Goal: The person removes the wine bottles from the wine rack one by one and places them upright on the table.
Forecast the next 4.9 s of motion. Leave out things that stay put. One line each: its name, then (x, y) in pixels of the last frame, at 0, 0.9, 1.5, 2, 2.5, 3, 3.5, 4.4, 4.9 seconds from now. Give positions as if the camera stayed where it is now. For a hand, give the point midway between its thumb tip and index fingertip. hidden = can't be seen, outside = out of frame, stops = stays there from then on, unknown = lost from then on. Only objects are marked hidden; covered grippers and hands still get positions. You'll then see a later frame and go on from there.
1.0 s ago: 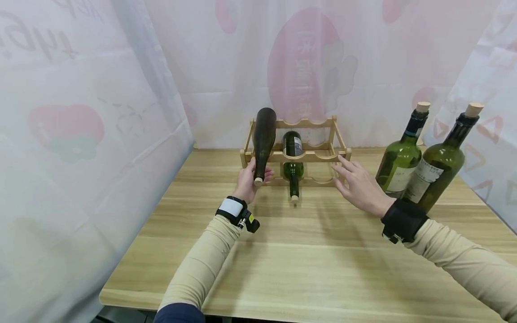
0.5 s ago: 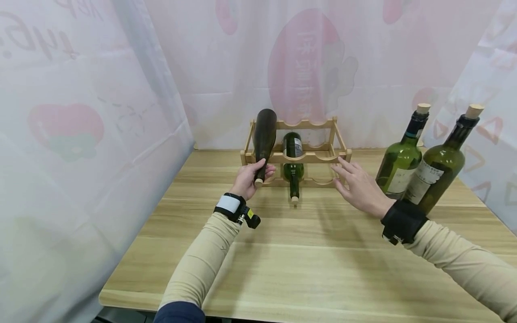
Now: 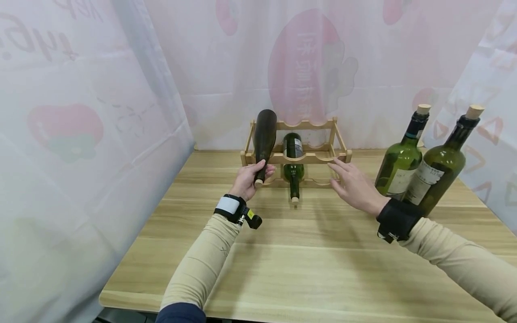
tall slender dark wine bottle: (264, 142) (265, 142) (265, 138) (268, 141) (275, 143) (283, 146) (291, 146) (298, 147) (302, 148)
left hand: (260, 162) (261, 163) (262, 160) (266, 165) (273, 168) (283, 171) (291, 173) (301, 175) (305, 175)
right hand: (322, 172) (276, 145) (265, 142) (262, 146) (271, 147) (279, 149) (287, 152) (294, 153) (299, 153)

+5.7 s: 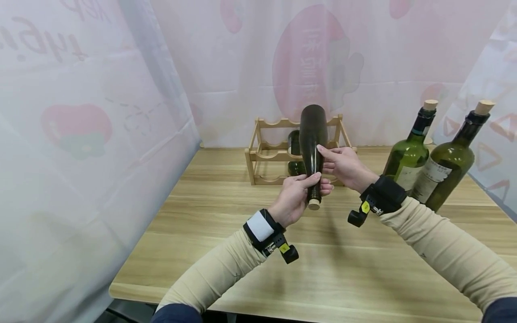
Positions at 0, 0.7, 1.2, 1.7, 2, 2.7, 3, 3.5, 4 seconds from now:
tall slender dark wine bottle: (313, 145) (317, 146) (322, 147) (327, 146) (331, 146) (336, 147) (339, 148) (344, 149) (350, 149)
left hand: (315, 174) (319, 174) (326, 175) (332, 176) (334, 178) (340, 178) (344, 179) (348, 180) (354, 180)
right hand: (310, 151) (315, 152) (319, 152) (325, 152) (329, 152) (332, 153) (336, 153) (342, 154) (348, 154)

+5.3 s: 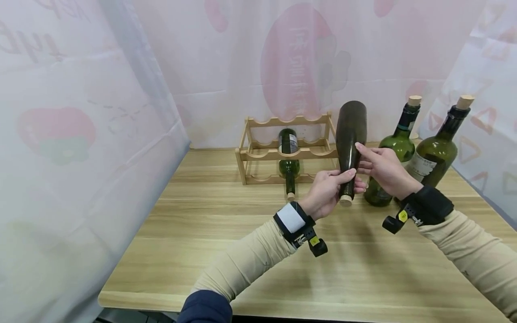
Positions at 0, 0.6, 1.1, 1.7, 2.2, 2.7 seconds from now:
tall slender dark wine bottle: (350, 144) (347, 140) (347, 140) (351, 130) (351, 127) (365, 111)
left hand: (351, 172) (349, 167) (346, 164) (327, 147) (338, 126) (345, 124)
right hand: (346, 151) (343, 156) (335, 149) (342, 140) (347, 128) (351, 112)

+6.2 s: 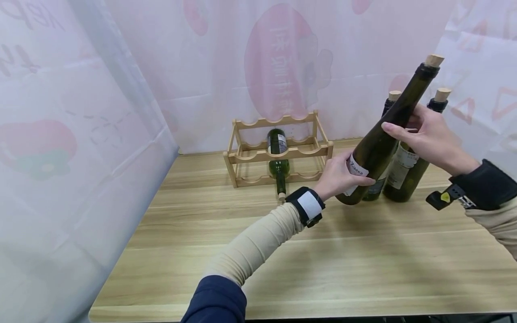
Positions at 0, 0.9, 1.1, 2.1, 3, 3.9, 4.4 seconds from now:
tall slender dark wine bottle: (386, 137) (396, 142) (398, 142) (418, 147) (428, 150) (428, 158) (425, 160)
left hand: (360, 169) (372, 176) (374, 176) (393, 182) (403, 183) (405, 187) (404, 189)
right hand: (381, 120) (395, 125) (395, 125) (416, 127) (424, 130) (418, 139) (416, 143)

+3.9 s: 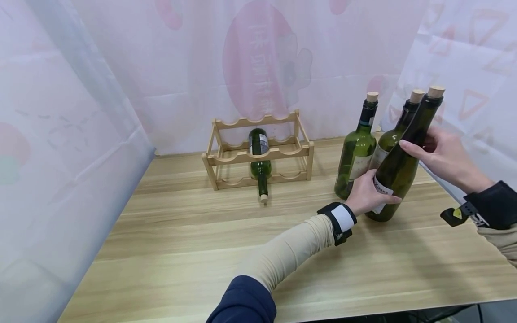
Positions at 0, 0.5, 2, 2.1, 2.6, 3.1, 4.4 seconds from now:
left hand: (384, 187) (383, 189) (384, 193) (384, 192) (383, 195) (380, 191) (318, 183)
right hand: (396, 140) (394, 144) (395, 146) (396, 147) (400, 161) (394, 183) (325, 166)

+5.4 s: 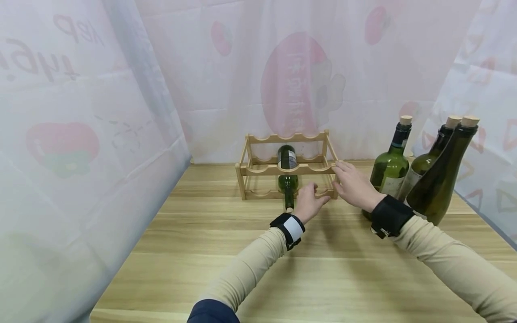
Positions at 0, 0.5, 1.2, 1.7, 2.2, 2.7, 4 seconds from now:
left hand: (316, 192) (292, 194) (285, 197) (289, 200) (289, 194) (287, 195) (288, 203)
right hand: (326, 174) (319, 172) (319, 170) (319, 171) (319, 171) (319, 171) (287, 179)

